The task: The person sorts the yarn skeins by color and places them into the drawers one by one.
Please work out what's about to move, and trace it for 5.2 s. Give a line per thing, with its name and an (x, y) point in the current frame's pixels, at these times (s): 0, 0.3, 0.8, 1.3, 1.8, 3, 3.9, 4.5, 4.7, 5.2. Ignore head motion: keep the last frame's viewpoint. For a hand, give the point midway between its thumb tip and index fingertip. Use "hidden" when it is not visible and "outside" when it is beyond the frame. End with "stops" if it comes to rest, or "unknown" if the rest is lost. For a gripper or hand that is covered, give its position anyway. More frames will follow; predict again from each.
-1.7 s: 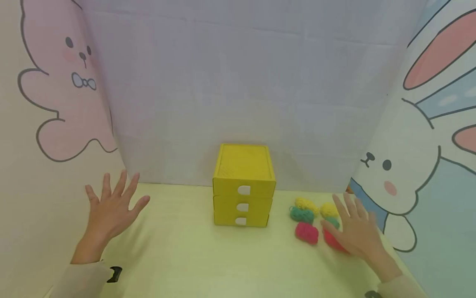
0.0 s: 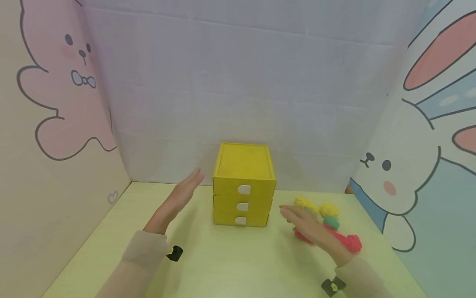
yellow drawer with white handle: (244, 188) (244, 188) (244, 188) (244, 188) (244, 188) (244, 188) (244, 194) (244, 198) (243, 201) (243, 204)
left hand: (199, 171) (206, 170) (214, 168) (215, 166) stops
right hand: (280, 209) (268, 209) (252, 202) (245, 194) (241, 192) (240, 190) (241, 197) (240, 204) (240, 206) (240, 211)

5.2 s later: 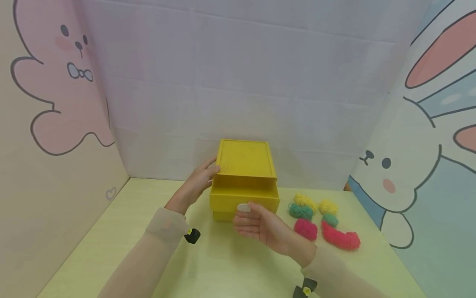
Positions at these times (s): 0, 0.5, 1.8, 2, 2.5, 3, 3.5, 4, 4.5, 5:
short magenta yarn skein: (306, 229) (306, 229) (306, 229) (306, 229) (306, 229) (306, 229) (304, 228) (303, 228) (304, 204) (289, 182)
right hand: (241, 209) (241, 212) (261, 235) (275, 238) (295, 233) (301, 226) (299, 226) (299, 228) (299, 204) (282, 184)

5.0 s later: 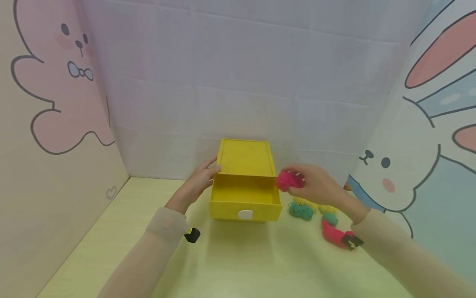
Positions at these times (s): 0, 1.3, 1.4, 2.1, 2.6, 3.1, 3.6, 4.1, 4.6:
short magenta yarn skein: (289, 181) (233, 191) (231, 191) (226, 194) stops
right hand: (282, 183) (228, 192) (225, 192) (220, 194) (238, 187) (275, 179) (299, 198) (320, 220) (334, 233)

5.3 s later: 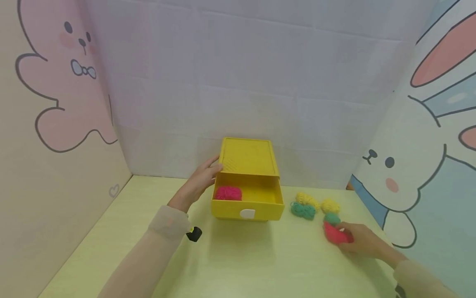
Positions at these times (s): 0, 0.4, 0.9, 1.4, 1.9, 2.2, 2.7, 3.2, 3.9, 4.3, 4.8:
long pinkish-red yarn skein: (339, 235) (337, 233) (326, 206) (302, 184) (276, 182) (264, 184) (253, 192) (252, 193) (256, 192) stops
right hand: (336, 240) (332, 236) (321, 209) (297, 189) (275, 186) (263, 188) (251, 197) (247, 197) (254, 187) (278, 179) (291, 192)

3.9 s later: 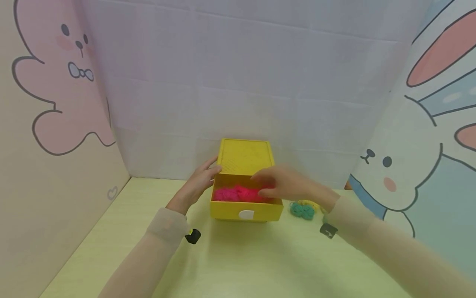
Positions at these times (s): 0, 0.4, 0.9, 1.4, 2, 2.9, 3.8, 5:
yellow drawer with white handle: (246, 207) (246, 207) (246, 207) (246, 207) (246, 207) (247, 200) (247, 189) (246, 184)
right hand: (254, 188) (277, 179) (290, 193) (281, 221) (251, 226) (243, 206) (243, 192) (242, 187)

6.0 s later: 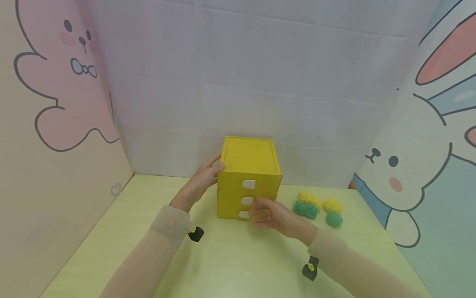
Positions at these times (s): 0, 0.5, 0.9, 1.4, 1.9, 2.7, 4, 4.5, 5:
yellow drawer with white handle: (247, 199) (247, 199) (245, 200) (245, 201) (247, 204) (247, 213) (247, 224) stops
right hand: (253, 203) (246, 203) (243, 202) (242, 203) (243, 208) (243, 219) (243, 234) (244, 235) (269, 248)

